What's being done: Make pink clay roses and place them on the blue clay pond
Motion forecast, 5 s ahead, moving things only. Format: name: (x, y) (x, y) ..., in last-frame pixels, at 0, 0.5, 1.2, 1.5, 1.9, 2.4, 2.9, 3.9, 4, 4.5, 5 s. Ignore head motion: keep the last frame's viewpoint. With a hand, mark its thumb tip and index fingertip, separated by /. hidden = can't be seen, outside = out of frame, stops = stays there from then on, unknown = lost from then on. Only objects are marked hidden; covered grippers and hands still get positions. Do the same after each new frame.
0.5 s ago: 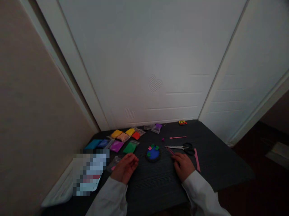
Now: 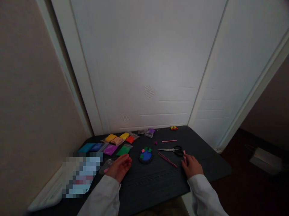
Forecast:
small piece of pink clay: hidden hidden hidden hidden hidden hidden hidden hidden hidden (130, 157) (123, 162)
pink tweezers: (168, 160) (168, 160) (168, 160) (168, 160) (168, 160) (168, 160) (168, 160) (168, 160) (168, 160) (168, 160) (174, 155)
flat pink sculpting knife: (185, 158) (182, 149) (178, 138) (193, 147) stops
thin pink sculpting stick: (169, 141) (169, 141) (174, 138) (186, 147) (187, 148) stops
black-handled scissors: (173, 150) (173, 150) (173, 150) (173, 150) (173, 150) (174, 149) (176, 150) (200, 145) stops
left hand: (129, 158)/(127, 155) (129, 157)/(128, 155) (128, 157)/(127, 155) (128, 157)/(127, 155) (128, 156)/(127, 155) (128, 157)/(127, 155) (128, 157)/(127, 155) (127, 157)/(127, 154) (127, 157)/(128, 153) (128, 156)/(130, 155) (123, 151)/(124, 161)

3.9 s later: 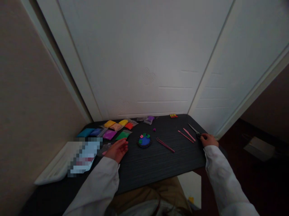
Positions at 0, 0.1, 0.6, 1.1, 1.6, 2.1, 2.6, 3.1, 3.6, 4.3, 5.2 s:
small piece of pink clay: hidden hidden (127, 142) (120, 147) (125, 146) (130, 143) (128, 144) (130, 145) (136, 149) (142, 155) (143, 155)
pink tweezers: (166, 145) (166, 145) (165, 146) (172, 142) stops
left hand: (125, 142)/(125, 139) (125, 142)/(125, 139) (125, 141)/(128, 140) (120, 136)/(121, 146) (123, 139)/(126, 140) (127, 142)/(127, 140) (128, 145)/(126, 139) (129, 146)/(128, 138) (135, 149)/(132, 143) (142, 155)/(139, 148) (143, 156)/(139, 151)
right hand: (202, 136)/(203, 134) (200, 135)/(201, 134) (166, 148)/(166, 145) (172, 144)/(172, 142) (173, 144)/(172, 142) (172, 144)/(172, 142) (172, 145)/(172, 142) (172, 144)/(172, 142) (173, 142)/(173, 140) (145, 156)/(144, 151) (146, 157)/(144, 156)

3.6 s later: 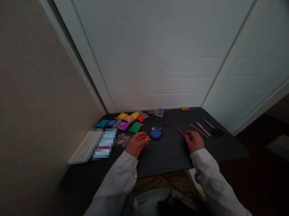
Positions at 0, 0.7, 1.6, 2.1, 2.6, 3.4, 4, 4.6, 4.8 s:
small piece of pink clay: (149, 139) (154, 146) (156, 146) (155, 147) (162, 143) (163, 141) stops
left hand: (148, 139)/(145, 133) (155, 146)/(151, 139) (156, 146)/(152, 141) (155, 146)/(152, 142) (151, 143)/(150, 142) (150, 143)/(148, 142) stops
right hand: (186, 135)/(185, 132) (157, 147)/(156, 142) (158, 148)/(157, 146) (158, 148)/(157, 148) (162, 145)/(163, 142) (164, 143)/(161, 142) (166, 141)/(162, 137) (163, 143)/(163, 143) (164, 142)/(163, 140)

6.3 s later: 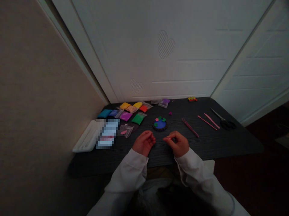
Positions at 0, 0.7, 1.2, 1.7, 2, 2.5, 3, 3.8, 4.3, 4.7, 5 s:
small piece of pink clay: (168, 138) (169, 132) (167, 137) (169, 134) (169, 137) (166, 136) (168, 137) (169, 133) (165, 134) (168, 138) (169, 135)
right hand: (165, 139)/(168, 140) (168, 135)/(166, 128) (166, 137)/(168, 137) (169, 135)/(166, 132) (166, 137)/(169, 138) (167, 137)/(166, 137) (168, 136)/(171, 140) (169, 135)/(166, 131) (167, 136)/(165, 134) (165, 138)/(168, 140) (169, 134)/(167, 136)

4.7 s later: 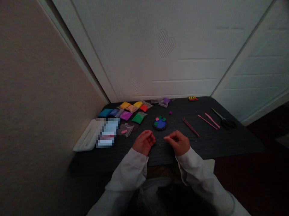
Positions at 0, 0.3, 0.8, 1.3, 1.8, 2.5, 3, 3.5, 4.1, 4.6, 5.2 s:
right hand: (165, 137)/(169, 139) (170, 134)/(167, 135) (167, 137)/(167, 136) (169, 134)/(166, 131) (165, 137)/(169, 140) (167, 136)/(167, 133) (170, 135)/(166, 131) (169, 135)/(165, 132) (170, 133)/(167, 130) (167, 136)/(170, 137) (169, 134)/(168, 131)

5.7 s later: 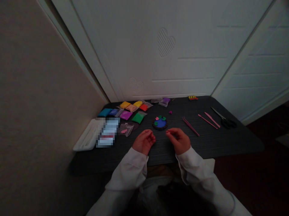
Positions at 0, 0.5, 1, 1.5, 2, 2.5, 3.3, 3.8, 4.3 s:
small piece of pink clay: (168, 133) (170, 134) (171, 133) (169, 134) (166, 136) (164, 134) (161, 136) stops
left hand: (151, 132)/(151, 132) (151, 132)/(150, 132) (151, 132)/(150, 132) (151, 132)/(150, 132) (155, 134)/(156, 134) (158, 136)/(160, 134) (160, 137)/(160, 136) stops
right hand: (168, 134)/(168, 132) (168, 134)/(172, 137) (169, 133)/(172, 138) (168, 134)/(169, 136) (165, 136)/(167, 135) (165, 137)/(164, 134) (163, 138)/(162, 137) stops

